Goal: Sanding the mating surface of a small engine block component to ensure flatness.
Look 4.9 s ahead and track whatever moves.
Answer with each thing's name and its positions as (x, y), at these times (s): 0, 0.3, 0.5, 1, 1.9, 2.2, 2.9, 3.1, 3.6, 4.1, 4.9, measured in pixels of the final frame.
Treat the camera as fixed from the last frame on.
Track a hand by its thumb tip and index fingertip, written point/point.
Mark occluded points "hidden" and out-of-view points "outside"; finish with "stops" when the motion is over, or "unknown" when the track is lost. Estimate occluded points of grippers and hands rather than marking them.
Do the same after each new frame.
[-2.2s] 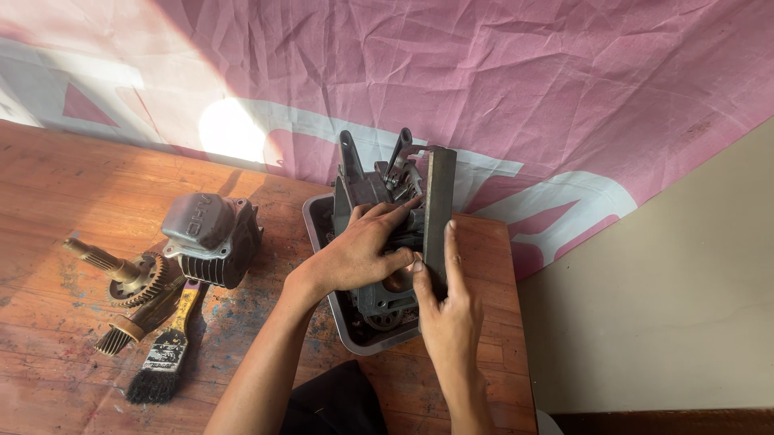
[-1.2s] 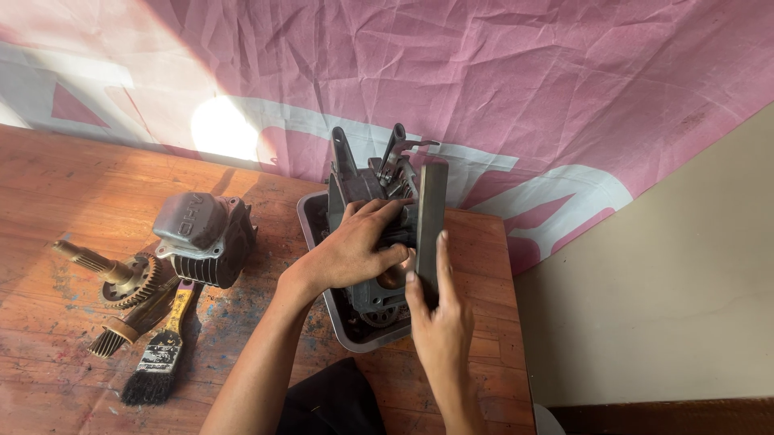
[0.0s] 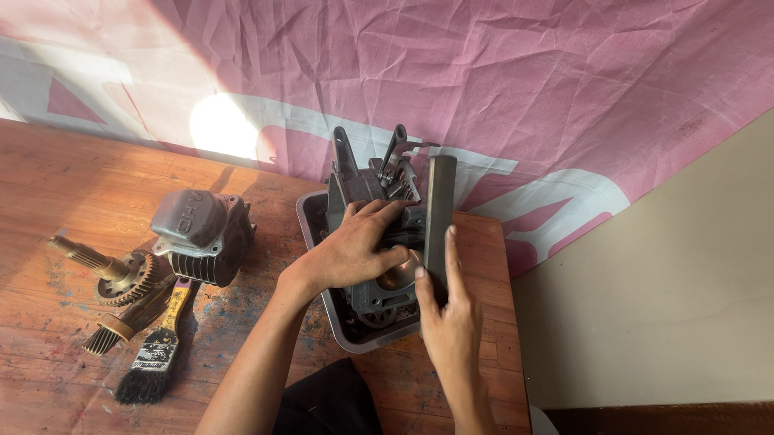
long grey wire brush: (439, 238) (433, 282) (435, 235) (426, 234) (433, 291) (427, 253) (429, 291) (425, 261) (423, 279) (427, 294) (434, 234)
left hand: (400, 255)/(402, 209) (398, 255)/(387, 212) (398, 256)/(393, 196) (403, 257)/(400, 210) (403, 259)/(405, 203) (404, 259)/(403, 214) (402, 259)/(390, 228) (402, 259)/(396, 198) (393, 279)/(407, 209) (402, 265)/(410, 206) (394, 262)/(409, 209)
right hand: (421, 278)/(452, 231) (415, 314)/(448, 272) (419, 274)/(448, 227) (412, 275)/(443, 227) (416, 328)/(446, 283) (412, 294)/(442, 245) (413, 329)/(443, 281) (409, 297)/(440, 250) (409, 316)/(439, 269) (410, 331)/(441, 288) (421, 275)/(448, 227)

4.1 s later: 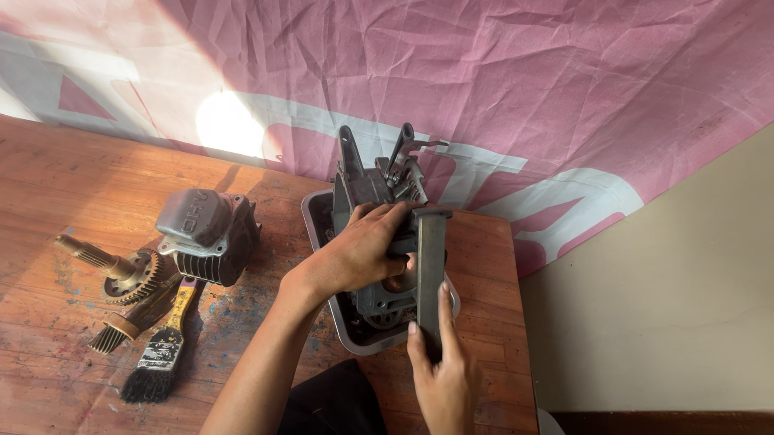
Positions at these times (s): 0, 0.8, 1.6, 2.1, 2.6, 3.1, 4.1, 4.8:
long grey wire brush: (431, 295) (438, 234) (436, 292) (427, 298) (431, 297) (433, 280) (454, 238) (449, 288)
right hand: (413, 332)/(445, 289) (424, 276)/(452, 228) (418, 329)/(449, 285) (411, 339)/(440, 294) (414, 340)/(446, 292) (417, 321)/(449, 273) (435, 275)/(467, 229) (425, 324)/(463, 284)

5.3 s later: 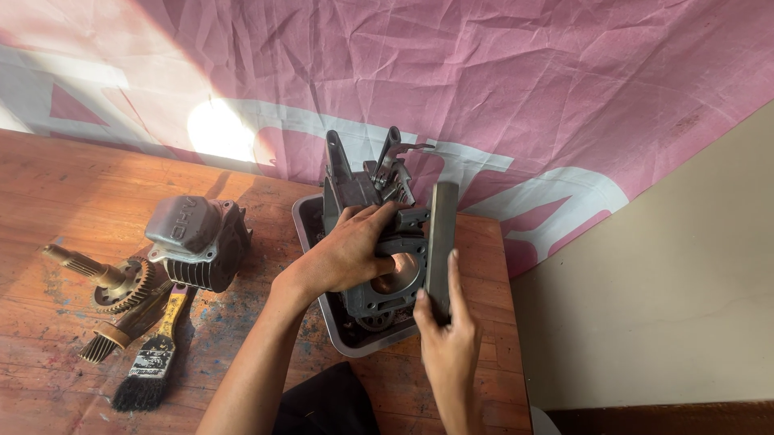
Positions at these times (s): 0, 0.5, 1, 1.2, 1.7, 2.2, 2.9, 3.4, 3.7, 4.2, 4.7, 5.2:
long grey wire brush: (441, 261) (447, 249) (444, 241) (448, 289) (446, 283) (447, 268) (447, 291) (451, 293) (450, 232) (475, 311) (459, 301) (443, 287)
left hand: (392, 267)/(399, 219) (397, 265)/(397, 218) (392, 266)/(397, 227) (395, 266)/(404, 212) (391, 269)/(405, 213) (393, 268)/(401, 212) (391, 269)/(404, 210) (393, 269)/(406, 212) (393, 268)/(406, 211) (399, 267)/(401, 223) (395, 273)/(426, 200) (393, 270)/(408, 213)
right hand: (419, 299)/(455, 255) (429, 291)/(462, 239) (429, 281)/(456, 229) (432, 330)/(463, 278) (429, 323)/(461, 274) (428, 304)/(463, 258) (432, 330)/(463, 282) (435, 330)/(467, 285) (436, 270)/(460, 222) (468, 340)/(492, 295) (469, 321)/(457, 281) (441, 318)/(453, 278)

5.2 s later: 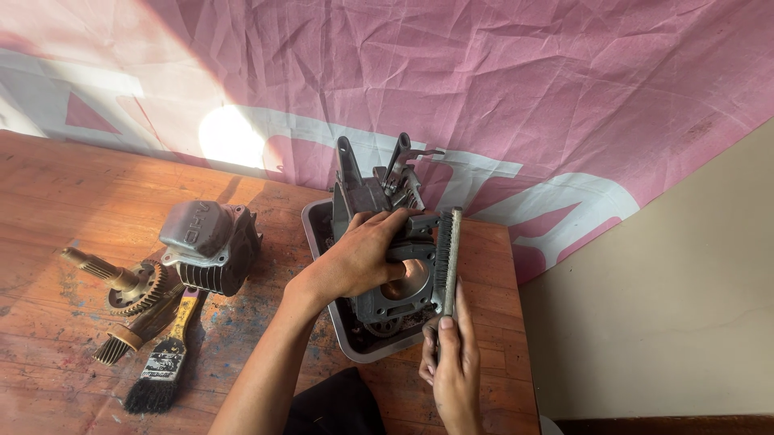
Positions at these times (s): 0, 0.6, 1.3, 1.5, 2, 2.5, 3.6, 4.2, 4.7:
long grey wire brush: (447, 290) (440, 272) (445, 232) (431, 283) (430, 294) (428, 292) (440, 278) (440, 258) (434, 260)
right hand: (445, 320)/(457, 280) (422, 309)/(445, 269) (422, 271)/(450, 231) (407, 319)/(436, 284) (406, 329)/(434, 294) (401, 331)/(429, 295) (421, 312)/(445, 275) (422, 293)/(445, 257) (416, 297)/(438, 258)

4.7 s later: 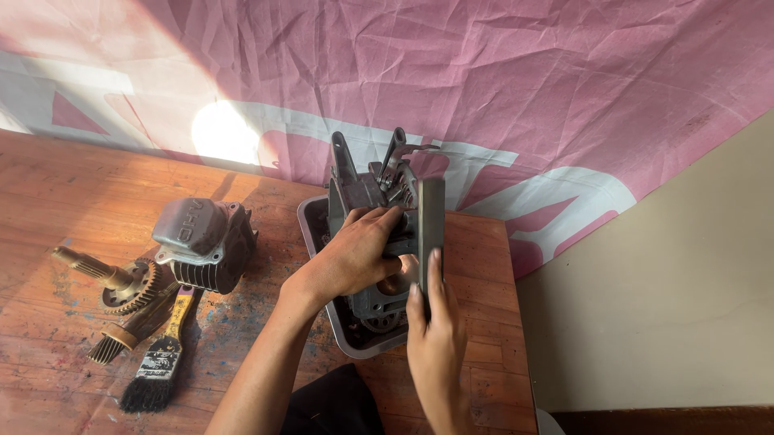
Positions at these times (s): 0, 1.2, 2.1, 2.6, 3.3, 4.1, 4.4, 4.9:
long grey wire brush: (431, 256) (432, 227) (427, 251) (422, 261) (427, 222) (421, 294) (425, 222) (421, 223)
right hand: (413, 293)/(435, 254) (410, 267)/(434, 232) (408, 287)/(432, 251) (402, 298)/(426, 261) (404, 267)/(432, 226) (401, 331)/(424, 293) (405, 268)/(431, 226) (402, 267)/(425, 227)

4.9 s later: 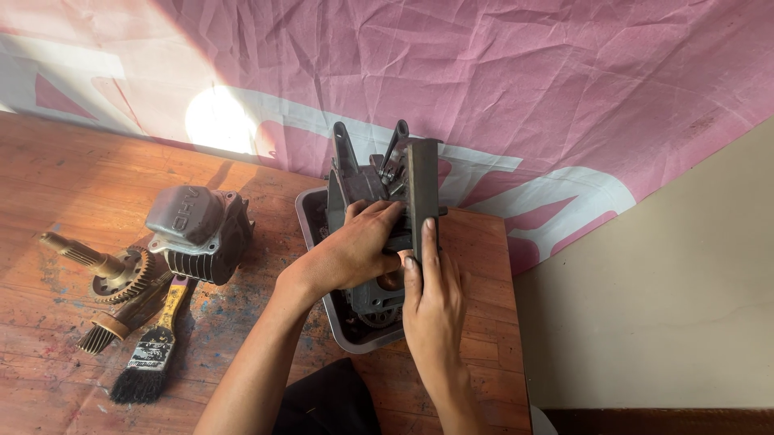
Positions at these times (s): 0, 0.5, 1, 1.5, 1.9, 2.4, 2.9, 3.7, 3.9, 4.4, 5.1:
long grey wire brush: (424, 219) (437, 214) (443, 219) (437, 234) (427, 286) (419, 287) (414, 290) (438, 217) (429, 281) (426, 274) (425, 254)
right hand: (404, 262)/(429, 222) (417, 255)/(442, 217) (423, 259)/(447, 221) (420, 271)/(442, 234) (407, 316)/(431, 283) (399, 322)/(424, 285) (394, 326)/(419, 289) (418, 261)/(442, 221) (406, 322)/(433, 283) (408, 317)/(431, 274) (408, 296)/(430, 255)

